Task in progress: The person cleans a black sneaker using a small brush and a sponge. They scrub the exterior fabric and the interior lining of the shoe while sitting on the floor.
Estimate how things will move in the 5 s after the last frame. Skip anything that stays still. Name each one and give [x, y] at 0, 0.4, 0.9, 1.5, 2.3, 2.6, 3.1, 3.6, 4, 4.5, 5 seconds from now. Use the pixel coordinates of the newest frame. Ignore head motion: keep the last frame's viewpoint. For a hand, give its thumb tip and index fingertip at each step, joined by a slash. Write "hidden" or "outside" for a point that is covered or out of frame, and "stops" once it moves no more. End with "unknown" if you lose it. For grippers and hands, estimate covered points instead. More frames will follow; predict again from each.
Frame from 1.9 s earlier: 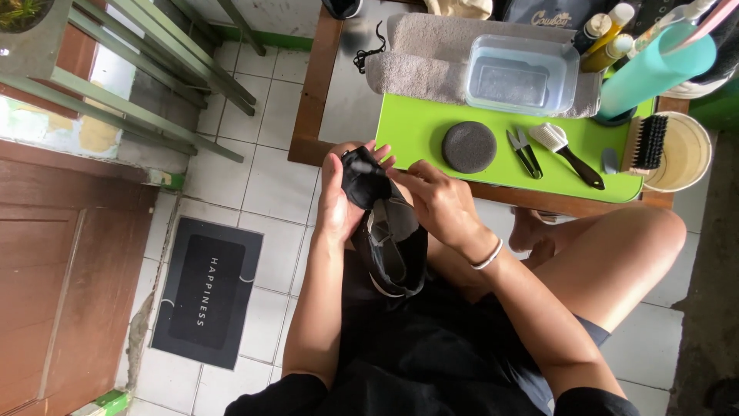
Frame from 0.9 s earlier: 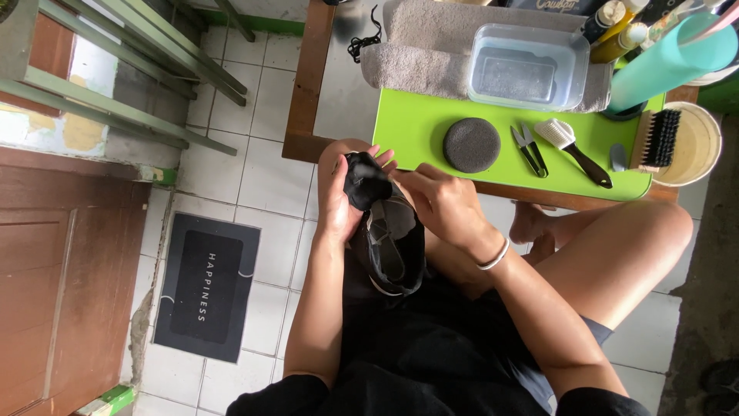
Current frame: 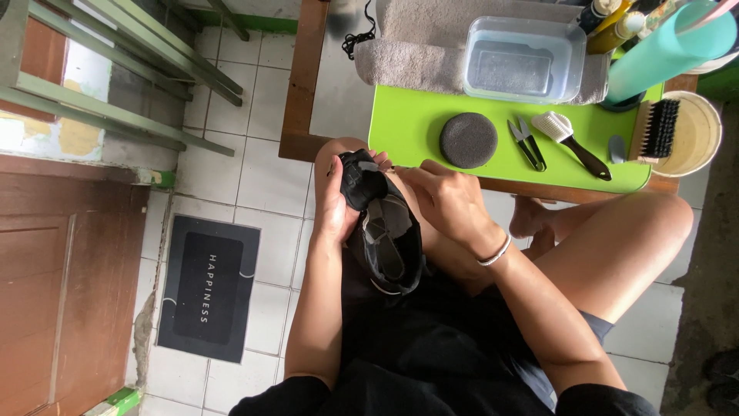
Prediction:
small clear toothbrush: [400, 170] [397, 178] [388, 176] [388, 185] [392, 189] [531, 81] [539, 68] [462, 113] [415, 161] [416, 160] [421, 162]
left hand: [330, 158]/[371, 152] [338, 157]/[375, 151] [325, 155]/[376, 142] [322, 155]/[376, 150] [325, 154]/[378, 151] [380, 160]/[370, 151] [385, 165]/[383, 162] [362, 161]/[368, 160] [351, 156]/[368, 158] [349, 161]/[363, 162] [349, 161]/[362, 163]
right hand: [411, 180]/[404, 184] [404, 185]/[398, 191] [397, 186]/[395, 195] [396, 188]/[388, 196] [400, 192]/[397, 195] [536, 91]/[535, 86] [543, 77]/[537, 73] [476, 125]/[463, 110] [433, 160]/[413, 160] [433, 162]/[419, 165] [434, 162]/[426, 165]

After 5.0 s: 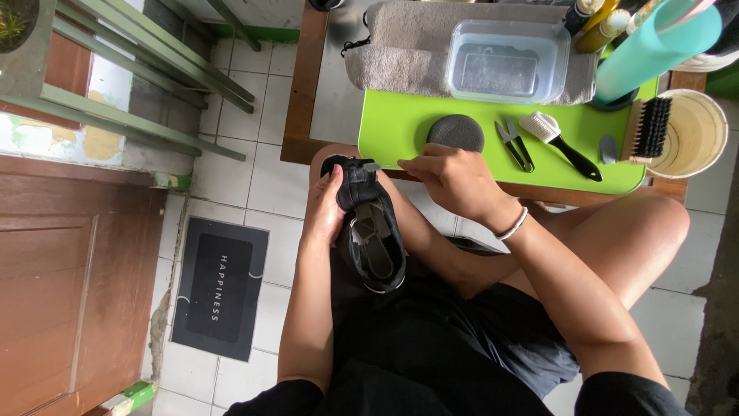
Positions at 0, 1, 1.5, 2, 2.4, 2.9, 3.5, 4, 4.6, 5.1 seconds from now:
black sneaker: [368, 223] [375, 224] [384, 238] [381, 285] [389, 268] [394, 287] [421, 330] [423, 410] [459, 372] [485, 251]
small clear toothbrush: [403, 169] [395, 174] [403, 194] [405, 244] [408, 253] [417, 281] [466, 281] [474, 317] [461, 247] [522, 231]
left hand: [338, 167]/[352, 170] [345, 164]/[363, 171] [358, 174]/[378, 181] [364, 203]/[349, 241] [360, 210]/[369, 206] [363, 217]/[371, 234] [404, 242]/[424, 272] [443, 358]/[402, 391] [433, 317]/[445, 342] [502, 186]/[482, 216]
right hand: [415, 169]/[409, 172] [401, 176]/[396, 180] [416, 200]/[405, 202] [411, 256]/[405, 245] [412, 265]/[406, 253] [426, 288]/[417, 281] [466, 302]/[466, 292] [474, 342]/[477, 346] [457, 271]/[464, 267] [496, 266]/[511, 251]

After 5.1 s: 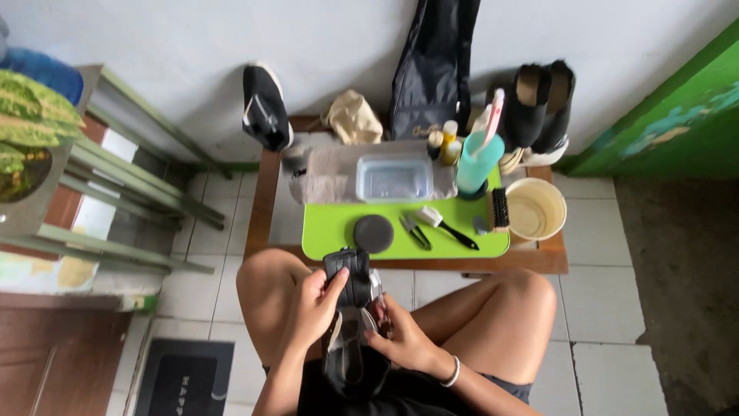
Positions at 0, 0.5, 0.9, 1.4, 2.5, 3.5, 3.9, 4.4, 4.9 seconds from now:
black sneaker: [351, 324] [345, 314] [340, 319] [337, 318] [377, 300] [367, 296] stops
small clear toothbrush: [381, 305] [375, 290] [387, 294] [382, 291] [421, 279] [379, 253] [379, 257] [404, 190] [408, 189]
left hand: [346, 275]/[339, 298] [338, 268]/[338, 283] [331, 275]/[332, 292] [324, 267]/[322, 293] [371, 246]/[365, 264] [352, 249]/[361, 249] [356, 238]/[368, 239] [349, 243]/[361, 241] [347, 242]/[361, 242]
right hand: [369, 336]/[375, 321] [367, 322]/[372, 312] [370, 323]/[379, 318] [363, 317]/[376, 315] [401, 302]/[415, 305] [389, 263]/[376, 253] [389, 262]/[378, 255] [408, 191]/[403, 192] [411, 192]/[407, 190]

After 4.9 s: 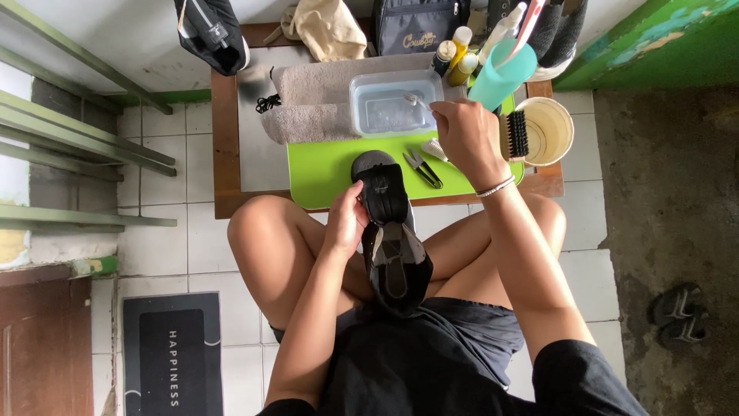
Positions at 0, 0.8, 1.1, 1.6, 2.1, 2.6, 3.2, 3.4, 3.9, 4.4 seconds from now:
small clear toothbrush: [433, 111] [404, 193] [401, 196] [401, 192] [398, 196] [407, 194] [416, 193] [413, 196] [418, 194] [423, 193]
left hand: [361, 181]/[377, 180] [370, 182]/[369, 177] [376, 197]/[375, 173] stops
right hand: [437, 115]/[431, 112] [413, 201]/[404, 191] [411, 206]/[401, 196] [412, 201]/[401, 192] [409, 204]/[401, 198] [417, 202]/[409, 194] [421, 202]/[415, 191] [421, 206]/[411, 195] [426, 205]/[418, 193] [426, 205]/[421, 194]

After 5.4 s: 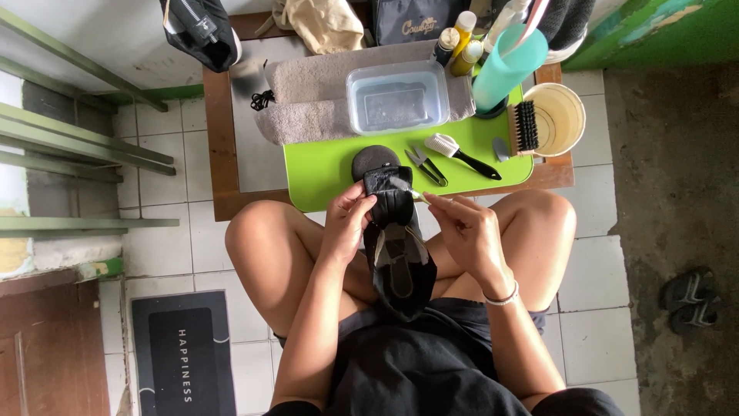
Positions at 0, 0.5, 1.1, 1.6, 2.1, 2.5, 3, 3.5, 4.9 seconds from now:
small clear toothbrush: [425, 198] [423, 197] [412, 204] [409, 202] [414, 194] [412, 198] [413, 199] [450, 116] [409, 204]
left hand: [377, 196]/[379, 171] [380, 197]/[383, 173] [382, 199]/[386, 180] [382, 200]/[388, 180] [381, 200]/[386, 178] [378, 201]/[381, 178] [381, 201]/[380, 180] [386, 205]/[386, 184] [393, 199]/[393, 189]
right hand: [431, 207]/[424, 195] [429, 204]/[423, 196] [421, 209]/[413, 201] [416, 207]/[408, 203] [421, 200]/[412, 192] [418, 205]/[410, 197] [420, 204]/[409, 194] [457, 122]/[452, 117] [419, 212]/[410, 201]

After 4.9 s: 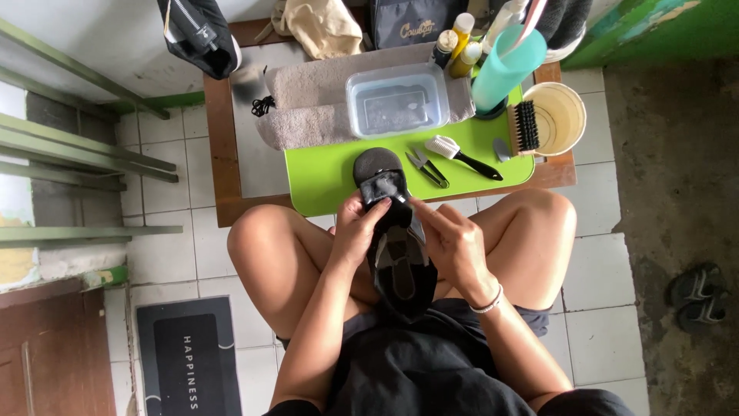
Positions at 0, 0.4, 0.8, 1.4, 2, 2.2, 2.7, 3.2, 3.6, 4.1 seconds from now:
small clear toothbrush: [410, 205] [408, 202] [414, 203] [426, 203] [418, 207] [424, 204] [424, 192] [418, 204] [416, 209] [408, 213]
right hand: [420, 213]/[411, 202] [417, 210]/[406, 198] [423, 212]/[412, 200] [432, 212]/[424, 195] [424, 221]/[417, 204] [430, 216]/[422, 199] [430, 203]/[422, 187] [425, 215]/[416, 202] [424, 219]/[415, 206] [416, 222]/[406, 208]

